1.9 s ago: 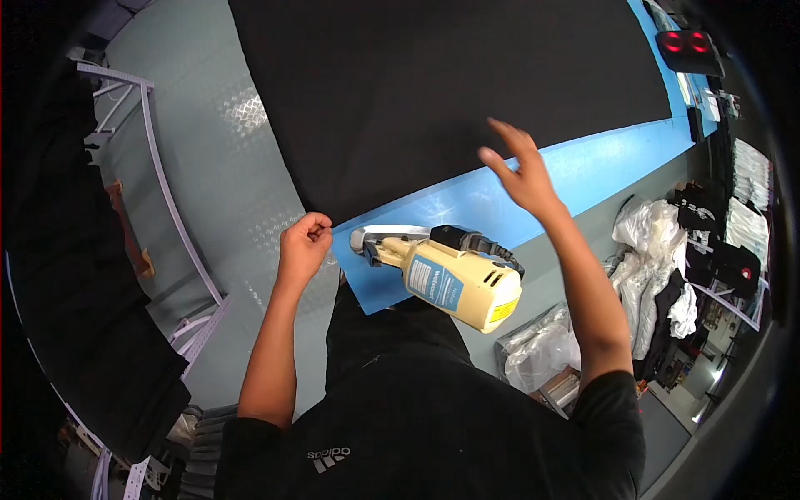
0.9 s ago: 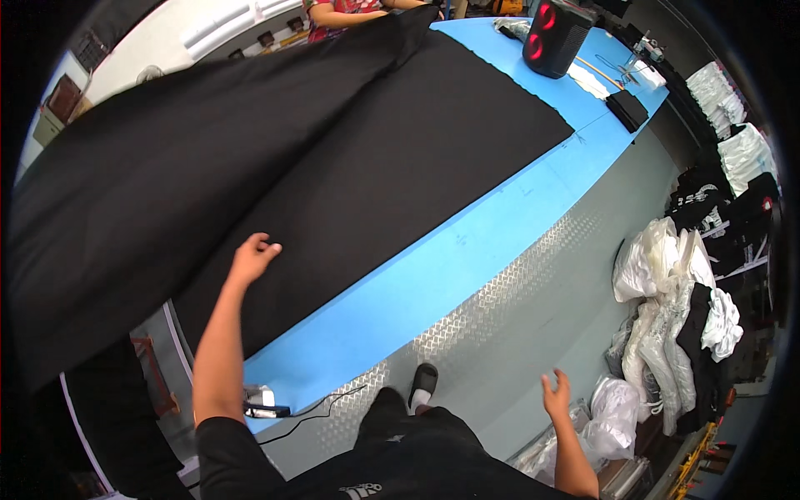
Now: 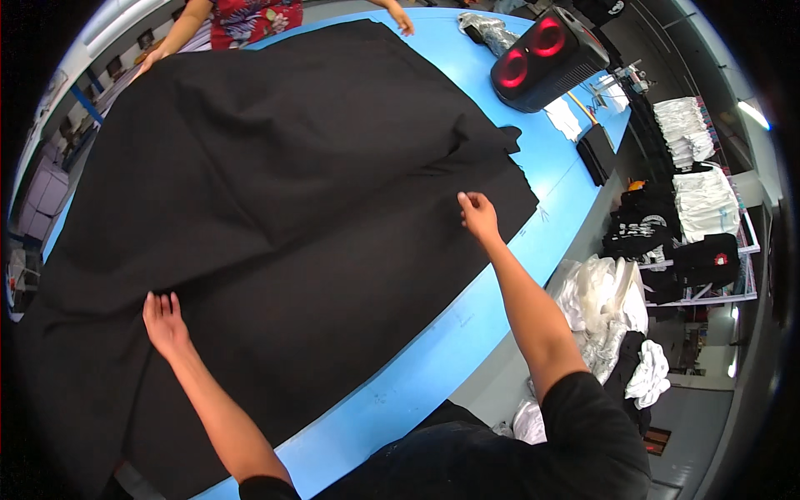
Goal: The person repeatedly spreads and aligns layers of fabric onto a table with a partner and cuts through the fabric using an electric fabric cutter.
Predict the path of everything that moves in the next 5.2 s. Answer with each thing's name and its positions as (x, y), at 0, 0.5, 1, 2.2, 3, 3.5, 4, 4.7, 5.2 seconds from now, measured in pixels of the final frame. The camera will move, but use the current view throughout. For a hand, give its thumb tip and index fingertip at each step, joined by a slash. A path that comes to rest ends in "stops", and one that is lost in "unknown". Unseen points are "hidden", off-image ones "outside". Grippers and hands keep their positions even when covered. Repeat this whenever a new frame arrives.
black fabric sheet: (269, 162) (292, 170) (312, 126) (315, 212) (310, 220) (329, 234) (331, 237) (329, 243) (323, 251)
left hand: (149, 298)/(152, 296) (206, 265)/(217, 260) (221, 229)/(222, 226) (260, 422)/(246, 410) (246, 409)/(250, 405) (286, 393)/(289, 396) (294, 392)/(295, 398) (301, 390)/(300, 398) (307, 390)/(304, 393)
right hand: (461, 195)/(466, 195) (497, 165)/(503, 169) (498, 139)/(501, 143) (535, 173)/(537, 163) (530, 126)/(527, 131) (507, 198)/(510, 200) (509, 200)/(513, 202) (510, 201)/(515, 201) (483, 211)/(481, 184)

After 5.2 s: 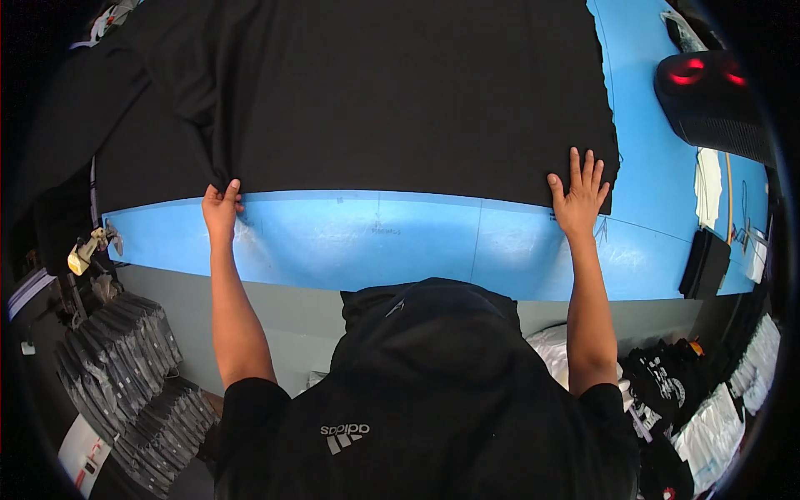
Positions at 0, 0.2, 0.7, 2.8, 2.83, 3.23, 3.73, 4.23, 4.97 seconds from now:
black fabric sheet: (381, 94) (382, 96) (371, 103) (277, 52) (270, 54) (241, 63) (279, 56) (249, 92) (236, 112)
left hand: (237, 179)/(236, 180) (238, 181)/(235, 183) (246, 181)/(240, 191) (154, 78)/(159, 77) (140, 90)/(146, 86) (118, 158)/(130, 144) (169, 97)/(165, 106) (130, 175)/(131, 170) (155, 189)/(151, 200)
right hand: (552, 176)/(575, 150) (553, 175)/(576, 151) (526, 166)/(554, 138) unknown

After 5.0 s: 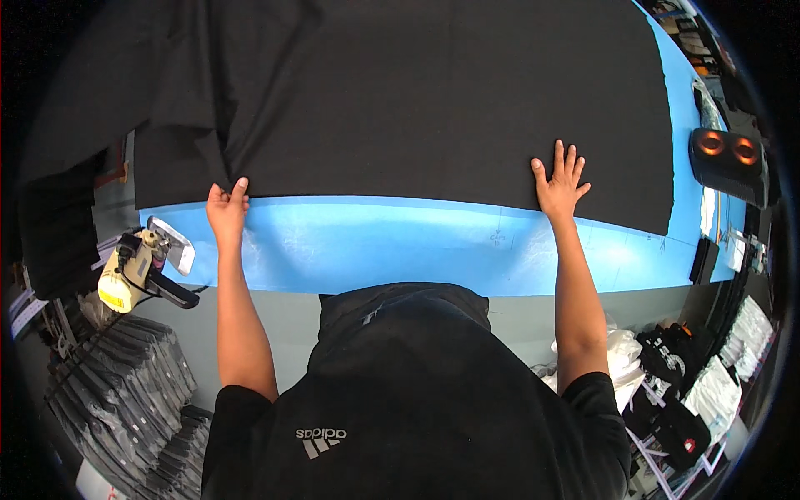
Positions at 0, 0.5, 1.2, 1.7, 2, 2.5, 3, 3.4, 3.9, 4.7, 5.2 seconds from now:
black fabric sheet: (400, 100) (372, 105) (387, 94) (350, 67) (336, 56) (345, 68) (290, 86) (292, 104) (272, 113) (247, 109) (246, 109)
left hand: (246, 177)/(236, 192) (252, 172)/(239, 195) (256, 180)/(245, 202) (258, 179)/(246, 198) (105, 125)/(106, 155) (131, 120)/(142, 122) (98, 190)/(110, 175) (149, 179)/(154, 181) (145, 202)/(147, 205) (152, 200)/(158, 205) (156, 200)/(162, 208)

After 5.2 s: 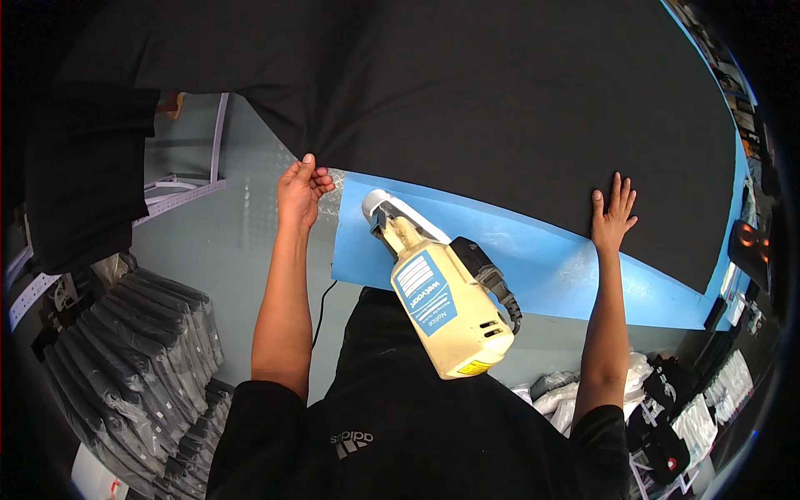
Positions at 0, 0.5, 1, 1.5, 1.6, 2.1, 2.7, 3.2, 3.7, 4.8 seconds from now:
yellow electric fabric cutter: (442, 297) (442, 297) (442, 297) (442, 297) (442, 297) (442, 297) (409, 314) (436, 407) (382, 319) (397, 236)
black fabric sheet: (500, 100) (523, 99) (548, 104) (548, 104) (548, 104) (548, 104) (548, 104) (548, 104) (508, 92) (523, 76)
left hand: (307, 153)/(312, 165) (308, 149)/(308, 163) (421, 137)/(406, 83) (382, 139)/(359, 88) (356, 154)/(334, 109) (381, 144)/(382, 101) (318, 310)/(338, 282) (335, 275)/(341, 264) (329, 145)/(336, 143) (322, 179)/(330, 176)
right hand: (595, 189)/(617, 172) (479, 178)/(504, 137) (474, 179)/(501, 137) (492, 196)/(517, 157) (507, 221)/(530, 185) (527, 211)/(543, 195) (387, 337)/(413, 313) (409, 354)/(412, 353) (382, 344)/(379, 341) (385, 279)/(395, 278)

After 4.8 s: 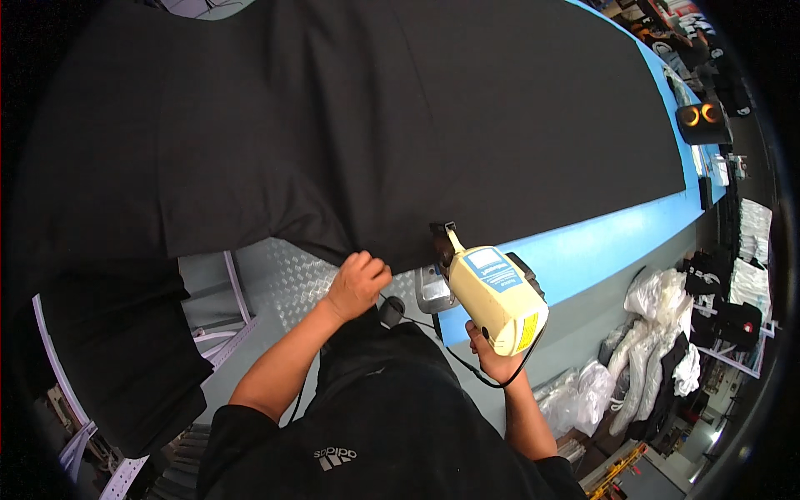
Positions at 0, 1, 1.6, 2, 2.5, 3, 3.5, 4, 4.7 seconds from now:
yellow electric fabric cutter: (488, 290) (417, 5) outside (515, 54) (552, 325) (527, 311) (529, 307) (585, 262) (585, 262)
black fabric sheet: (481, 131) (526, 106) (520, 147) stops
black fabric sheet: hidden hidden (240, 117) (123, 298) (123, 298) (123, 298) (123, 298) (123, 298) outside
left hand: (380, 280)/(386, 275) (376, 322)/(381, 318) (371, 310)/(374, 306) (362, 244)/(353, 228) (406, 273)/(404, 265) (413, 255)/(415, 248) (415, 267)/(417, 255) (452, 227)/(441, 187) (470, 53)/(445, 54)
right hand: (468, 327)/(473, 323) (407, 41)/(408, 42) outside (533, 152)/(521, 132) (547, 364)/(544, 351) (536, 341)/(529, 299) (541, 333)/(530, 308) (538, 193)/(554, 169) (598, 325)/(601, 323)

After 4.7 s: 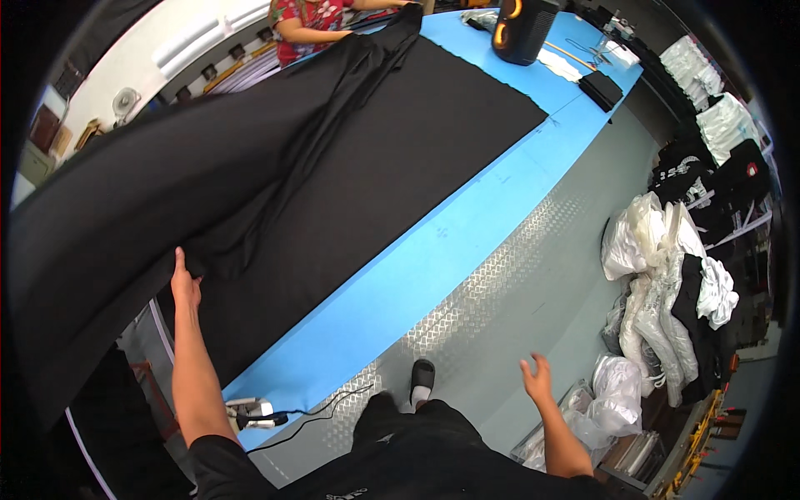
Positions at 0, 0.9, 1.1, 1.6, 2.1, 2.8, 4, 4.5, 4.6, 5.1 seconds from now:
black fabric sheet: (188, 181) (313, 105) (325, 100) (373, 92) (407, 71) (423, 113) (442, 118) (440, 134) (442, 135) (444, 127)
left hand: (177, 250)/(183, 249) (184, 264)/(192, 268) (319, 209)/(316, 212) (350, 136)/(348, 144) (301, 107)/(305, 97) (377, 220)/(379, 219) (368, 220)/(372, 227) (383, 233)/(387, 247) (379, 231)/(383, 243) (349, 231)/(358, 236)
right hand: (520, 361)/(531, 352) (505, 184)/(510, 183) (502, 151)/(505, 155) (459, 86)/(460, 93) (491, 44)/(486, 42) (532, 130)/(534, 131) (527, 90)/(530, 91) (534, 126)/(535, 128) (534, 125)/(537, 128) (537, 95)/(539, 98)

